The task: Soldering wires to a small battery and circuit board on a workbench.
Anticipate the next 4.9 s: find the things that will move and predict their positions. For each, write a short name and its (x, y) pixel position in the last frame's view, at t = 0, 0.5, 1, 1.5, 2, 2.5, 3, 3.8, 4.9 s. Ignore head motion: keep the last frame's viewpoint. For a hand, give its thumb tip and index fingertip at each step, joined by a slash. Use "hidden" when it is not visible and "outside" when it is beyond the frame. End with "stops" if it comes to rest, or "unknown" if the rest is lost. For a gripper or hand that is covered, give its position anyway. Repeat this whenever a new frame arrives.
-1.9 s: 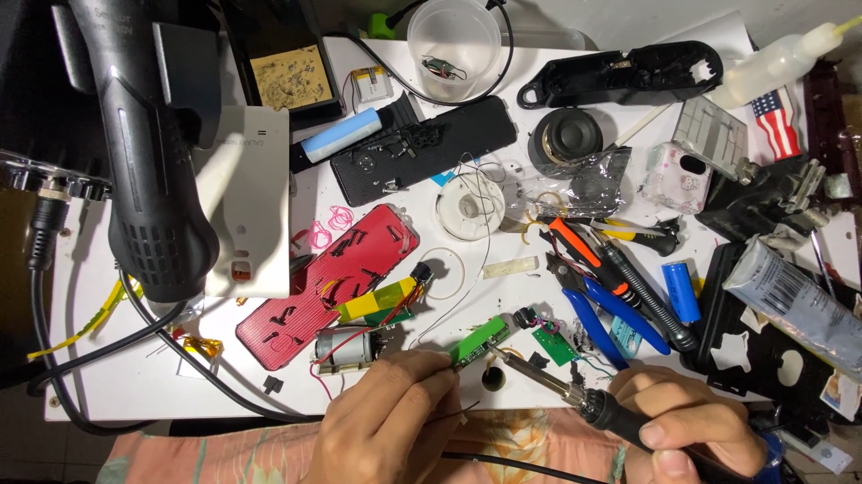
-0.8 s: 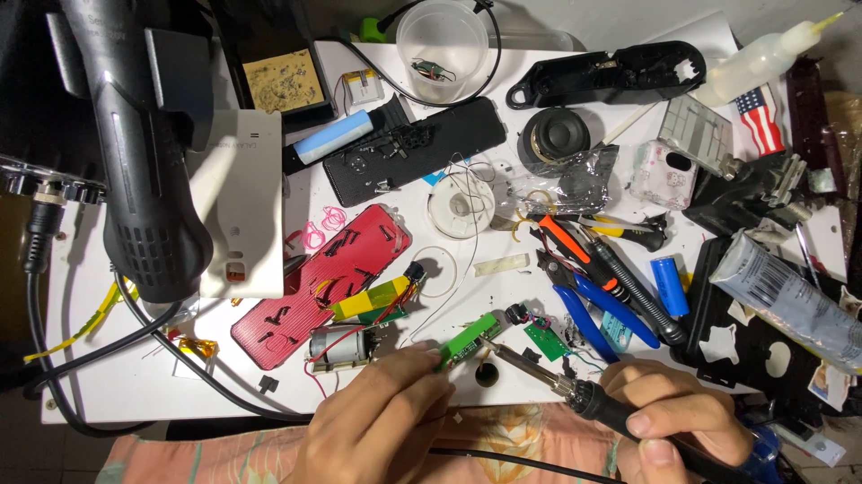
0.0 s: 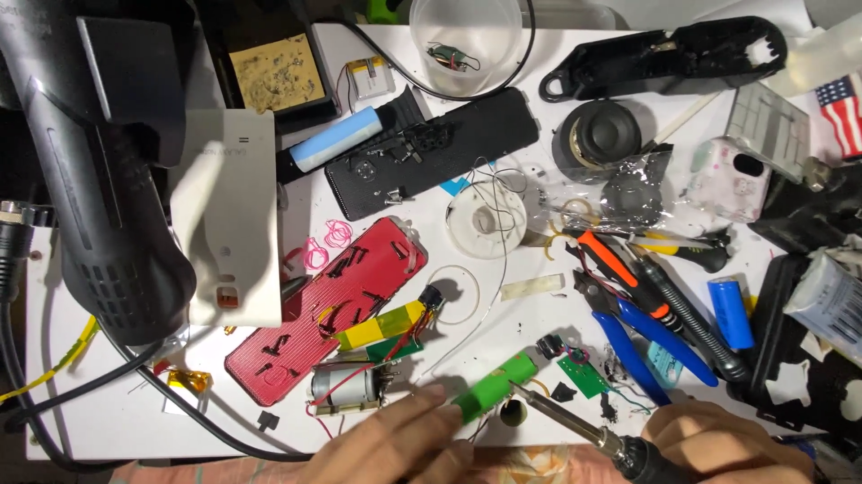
black-handled soldering iron: (630, 454) (661, 417) (558, 356) (570, 355) (578, 377) (587, 381) (579, 375) (569, 376) (589, 422)
green battery with circuit board: (494, 384) (506, 393) (505, 409) (499, 447) (499, 447) (499, 447) (498, 407) (503, 390) (505, 391)
left hand: (464, 463)/(460, 409) (489, 477)/(466, 417) (434, 427)/(478, 390) (418, 419)/(450, 382) unknown
right hand: outside (609, 428)/(572, 365) (534, 405)/(548, 423) (533, 396)/(540, 421) (538, 420)/(547, 446) (550, 439)/(551, 435) (548, 413)/(559, 443) (542, 425)/(560, 443) (532, 437)/outside

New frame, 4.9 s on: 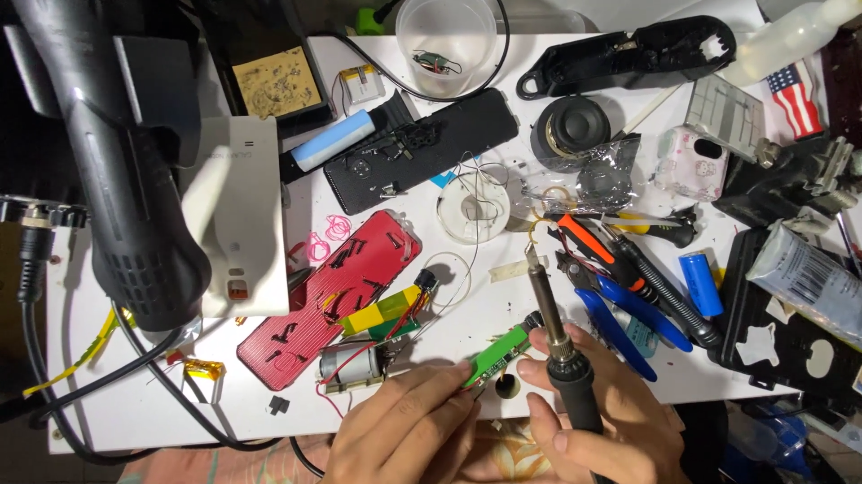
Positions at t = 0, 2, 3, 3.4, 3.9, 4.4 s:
black-handled soldering iron: (572, 379) (632, 445) (614, 431) stops
left hand: (482, 406)/(467, 398) (493, 395)/(479, 394) (499, 407)/(477, 395) (501, 407)/(478, 394) (496, 404)/(479, 396) (491, 395)/(482, 394)
right hand: (523, 397)/(552, 447) (690, 472)/(668, 463) (676, 448)/(669, 445) (681, 451)/(667, 446) stops

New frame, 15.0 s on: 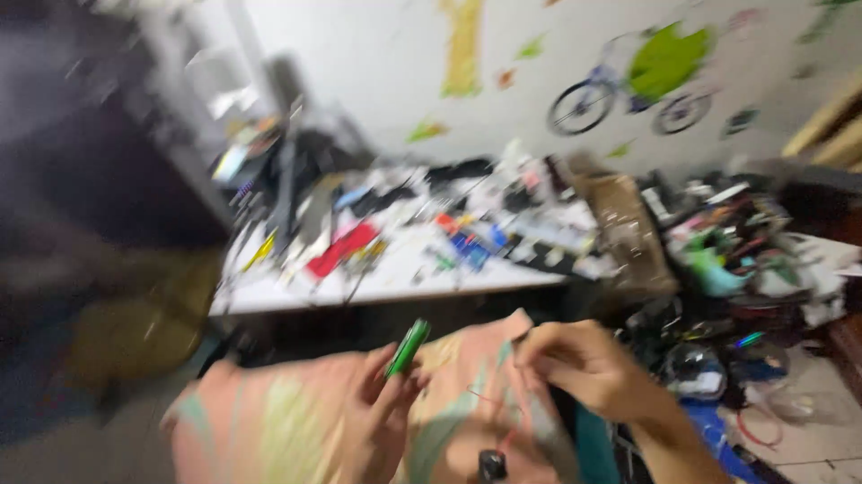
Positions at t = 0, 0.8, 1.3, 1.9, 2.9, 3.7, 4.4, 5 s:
green battery with circuit board: (407, 348) (350, 399) (345, 398) (367, 404) (370, 411) (337, 426) (336, 431) (305, 442)
small black component with red wires: (492, 465) (448, 460) (444, 436) (422, 404) (424, 411) (435, 418) (420, 428) (401, 445)
left hand: (399, 386)/(394, 357) (374, 421)/(354, 411) (378, 421)/(360, 412) (393, 428)/(374, 418) (373, 417)/(389, 410) (348, 453)/(353, 411) (351, 460)/(358, 447) (364, 446)/(367, 431)
right hand: (538, 368)/(525, 371) (416, 425)/(436, 400) (417, 390)/(405, 392) (399, 359)/(390, 364) (382, 369)/(382, 381) (411, 364)/(397, 360) (414, 377)/(396, 374) (411, 401)/(398, 394)

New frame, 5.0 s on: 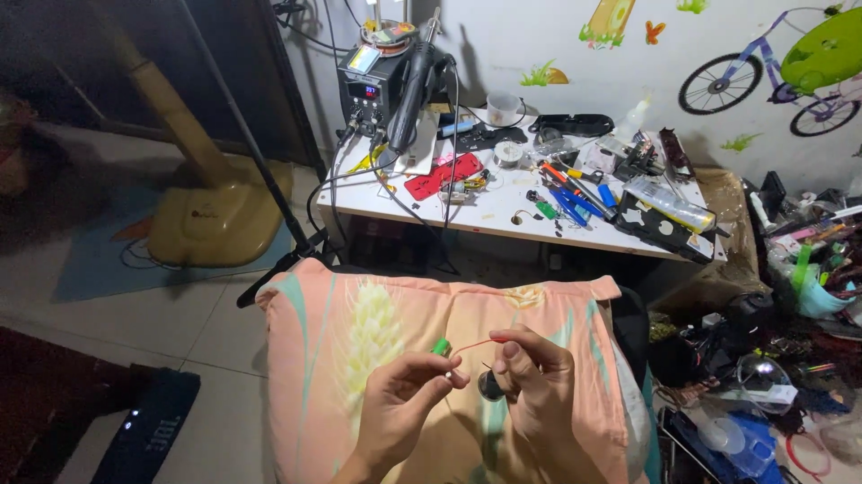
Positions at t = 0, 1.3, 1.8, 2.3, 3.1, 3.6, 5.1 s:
left hand: (451, 379)/(454, 365) (452, 380)/(455, 381) (455, 386)/(458, 394) (459, 400)/(463, 401) (464, 418)/(458, 404) (465, 417)/(459, 403) (457, 396)/(461, 394)
right hand: (508, 344)/(490, 336) (488, 342)/(480, 326) (470, 404)/(470, 383) (475, 402)/(460, 401) (473, 406)/(475, 409) (473, 404)/(475, 408) (469, 396)/(466, 395)

